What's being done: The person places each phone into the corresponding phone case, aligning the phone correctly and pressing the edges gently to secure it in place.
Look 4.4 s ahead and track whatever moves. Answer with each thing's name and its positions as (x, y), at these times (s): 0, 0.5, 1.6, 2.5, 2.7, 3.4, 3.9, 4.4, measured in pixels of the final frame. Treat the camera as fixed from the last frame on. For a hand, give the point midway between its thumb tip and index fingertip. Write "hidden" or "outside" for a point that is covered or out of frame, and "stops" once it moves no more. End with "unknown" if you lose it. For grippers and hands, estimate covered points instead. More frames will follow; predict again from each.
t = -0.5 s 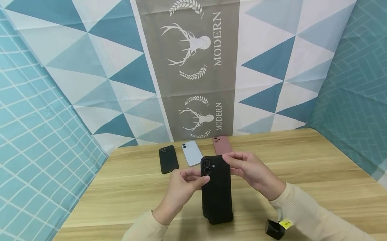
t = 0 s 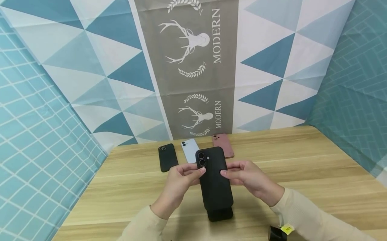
black phone in black case: (214, 179) (213, 172) (185, 196) (185, 199) stops
left hand: (201, 171) (202, 175) (175, 198) (175, 203) (171, 202) (166, 204) (175, 174) (186, 147)
right hand: (216, 172) (217, 166) (228, 150) (220, 149) (220, 149) (221, 152) (220, 152) (223, 155)

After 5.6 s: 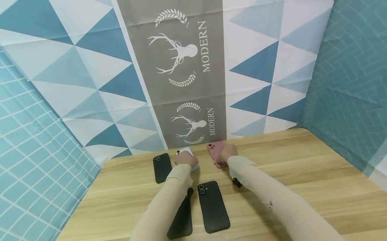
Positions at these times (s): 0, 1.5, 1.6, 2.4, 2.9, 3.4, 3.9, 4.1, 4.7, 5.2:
light blue phone: (187, 156) (192, 159) (193, 159) (193, 162) (188, 160) (183, 159) (182, 158) (184, 157) (186, 155) (185, 152)
pink phone case: (217, 154) (220, 153) (220, 154) (219, 154) (219, 155) (222, 155) (215, 150) (212, 146) (201, 150) (197, 152)
left hand: (188, 163) (184, 159) (184, 159) (185, 160) (180, 159) (174, 160) (171, 161) (174, 160) (180, 158) (183, 156)
right hand: (215, 159) (222, 157) (223, 156) (219, 158) (221, 157) (224, 150) (220, 148) (218, 147) (208, 151) (204, 155)

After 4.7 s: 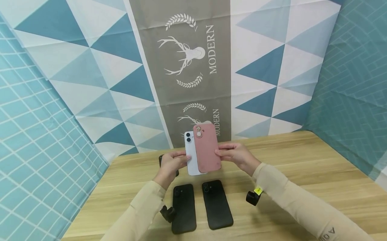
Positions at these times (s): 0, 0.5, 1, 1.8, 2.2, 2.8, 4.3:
left hand: (186, 156) (189, 154) (192, 154) (192, 153) (195, 152) (191, 151) (199, 163)
right hand: (213, 150) (209, 153) (211, 150) (212, 152) (213, 152) (209, 163) (211, 162)

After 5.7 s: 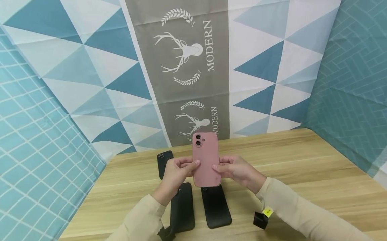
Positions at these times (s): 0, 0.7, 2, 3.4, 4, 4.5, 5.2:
pink phone case: (206, 159) (209, 166) (209, 171) (211, 180) (210, 184) (214, 182) (209, 175)
left hand: (196, 162) (197, 166) (196, 162) (198, 168) (195, 162) (200, 170) (197, 168)
right hand: (208, 167) (209, 166) (209, 161) (210, 157) (209, 160) (212, 157) (209, 162)

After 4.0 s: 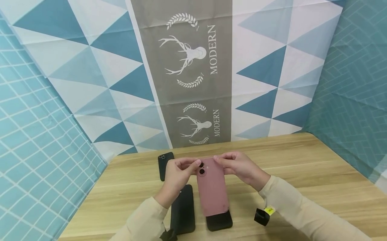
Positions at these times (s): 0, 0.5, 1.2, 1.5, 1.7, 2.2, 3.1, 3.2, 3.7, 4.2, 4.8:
pink phone case: (212, 186) (216, 184) (211, 177) (213, 177) (213, 171) (210, 168) (210, 159) (210, 157) (209, 155) (210, 159) (211, 160)
left hand: (198, 163) (202, 171) (199, 169) (201, 171) (203, 176) (199, 171) (204, 183) (203, 188) (183, 214) stops

